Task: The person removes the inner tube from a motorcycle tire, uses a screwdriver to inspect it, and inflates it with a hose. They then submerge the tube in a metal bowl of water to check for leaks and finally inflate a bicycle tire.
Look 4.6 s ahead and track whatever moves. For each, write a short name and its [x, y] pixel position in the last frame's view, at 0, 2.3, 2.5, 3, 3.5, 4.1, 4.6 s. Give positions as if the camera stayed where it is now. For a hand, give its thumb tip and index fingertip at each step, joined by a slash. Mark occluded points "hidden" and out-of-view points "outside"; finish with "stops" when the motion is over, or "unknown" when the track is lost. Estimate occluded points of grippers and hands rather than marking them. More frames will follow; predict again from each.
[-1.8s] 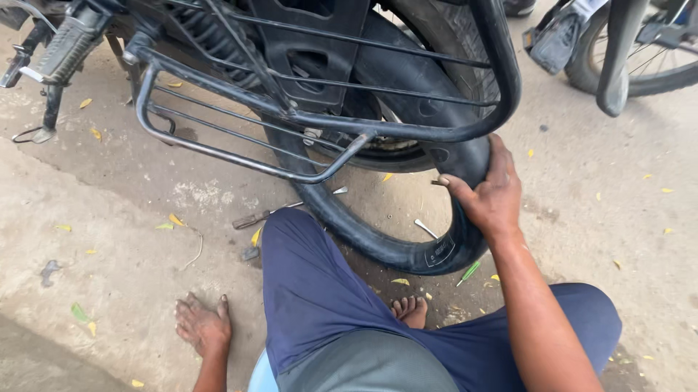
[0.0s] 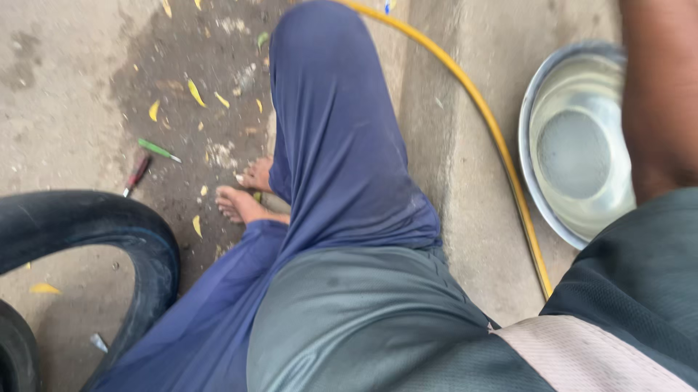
black rubber inner tube: [136, 234] [136, 234] [136, 234] [136, 234] [136, 234] [136, 234] [68, 222]
metal bowl: [583, 147] outside outside [191, 75] [182, 69] [165, 68] [165, 68]
left hand: [161, 340]/[128, 333] outside outside/[143, 12] [142, 134]/[136, 137] [194, 141]/[141, 146] [185, 210]/[179, 211] [179, 249]/[155, 257]
right hand: [475, 12]/outside outside outside [229, 7]/[247, 10] [236, 9]/[242, 1] [268, 50]/[274, 50] [348, 26]/[366, 15]

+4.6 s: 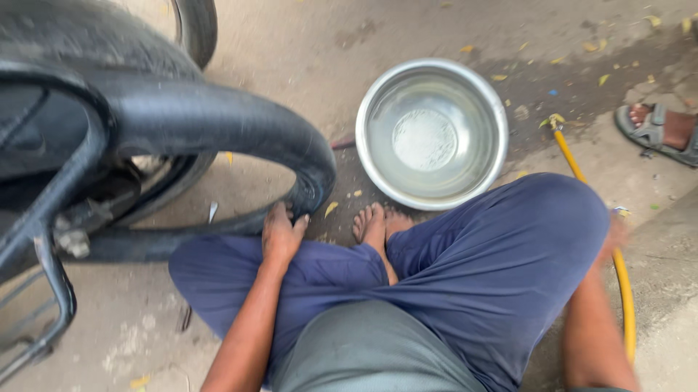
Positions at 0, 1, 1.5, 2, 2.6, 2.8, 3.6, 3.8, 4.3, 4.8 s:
black rubber inner tube: [278, 142] [268, 130] [288, 131] [343, 161] [320, 144] [324, 133] [333, 131] [323, 122] [279, 150] [279, 150]
red-handled screwdriver: [344, 143] [344, 143] [344, 143] [344, 143] [310, 151] [299, 154] hidden hidden hidden hidden
left hand: [306, 218]/[289, 207] [330, 190]/[294, 152] [313, 214]/[289, 184] [331, 260]/[301, 205] [347, 283]/[314, 232] [343, 282]/[308, 230] [320, 235]/[305, 215] [320, 206]/[316, 202] [355, 180]/[343, 166] [343, 145]/[357, 142]
right hand: [572, 204]/[594, 210] [565, 201]/[575, 200] [604, 126]/[600, 118] [539, 137]/[540, 116] [338, 154]/[344, 141] [323, 171]/[331, 161] [308, 226]/[311, 220] [343, 166]/[345, 161] [498, 117]/[513, 127] [492, 121]/[505, 133]

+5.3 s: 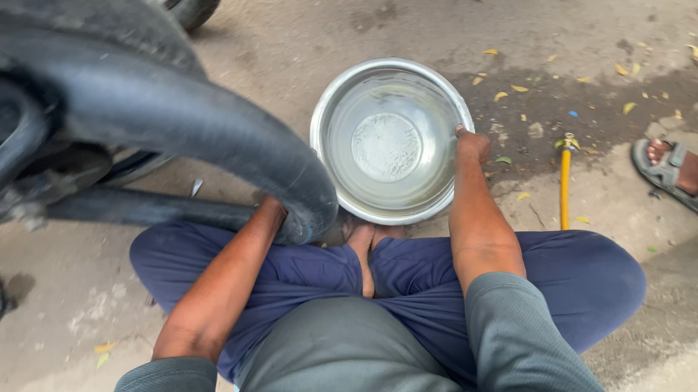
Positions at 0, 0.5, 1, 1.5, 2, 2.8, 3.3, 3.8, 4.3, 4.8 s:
metal bowl: [390, 142] [342, 144] [338, 150] [327, 146] [323, 139] [321, 132] stops
left hand: [312, 152]/[320, 156] [260, 165]/[278, 175] [247, 165]/[265, 179] [248, 177]/[261, 191] [213, 161]/[235, 176] [211, 153]/[228, 164] [242, 180]/[245, 177] [241, 182]/[237, 176] [243, 181]/[243, 177] [236, 180]/[240, 180]
right hand: [455, 123]/[467, 136] [406, 116]/[417, 125] [400, 120]/[412, 124] [379, 104]/[395, 103] [377, 105]/[395, 112] [407, 103]/[377, 117] [368, 116]/[353, 128] [358, 152]/[348, 163] [371, 148]/[356, 145] [365, 133]/[352, 128]

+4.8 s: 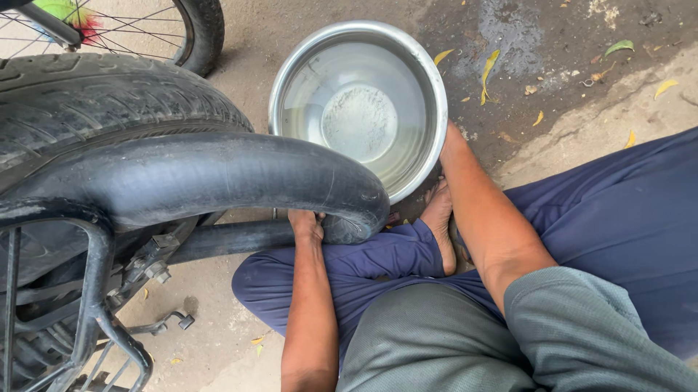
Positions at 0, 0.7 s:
right hand: [415, 86]/[398, 87] [414, 61]/[404, 61]

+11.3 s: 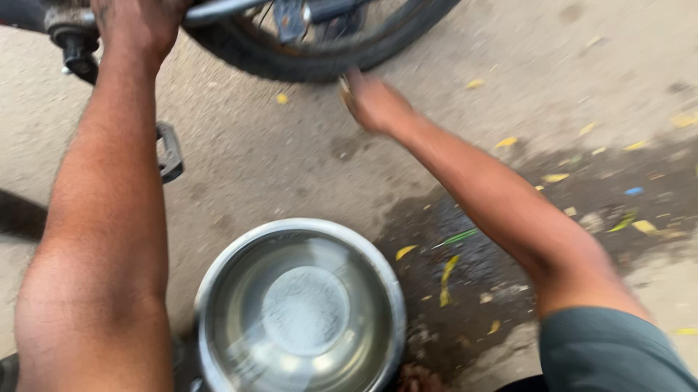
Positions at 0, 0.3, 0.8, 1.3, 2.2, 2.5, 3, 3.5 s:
yellow air hose: [351, 96] outside outside outside outside outside outside outside
left hand: outside/[163, 1] outside [259, 126]/[227, 98] [301, 170]/[269, 96] [269, 253]/[196, 165] [281, 238]/[194, 131] [236, 173]/[109, 99] [61, 60]/outside
right hand: [336, 89]/[346, 73] [483, 210]/[494, 198] outside outside/[417, 377] outside/[393, 370] outside/[409, 360] outside/[404, 369] outside/[417, 373]

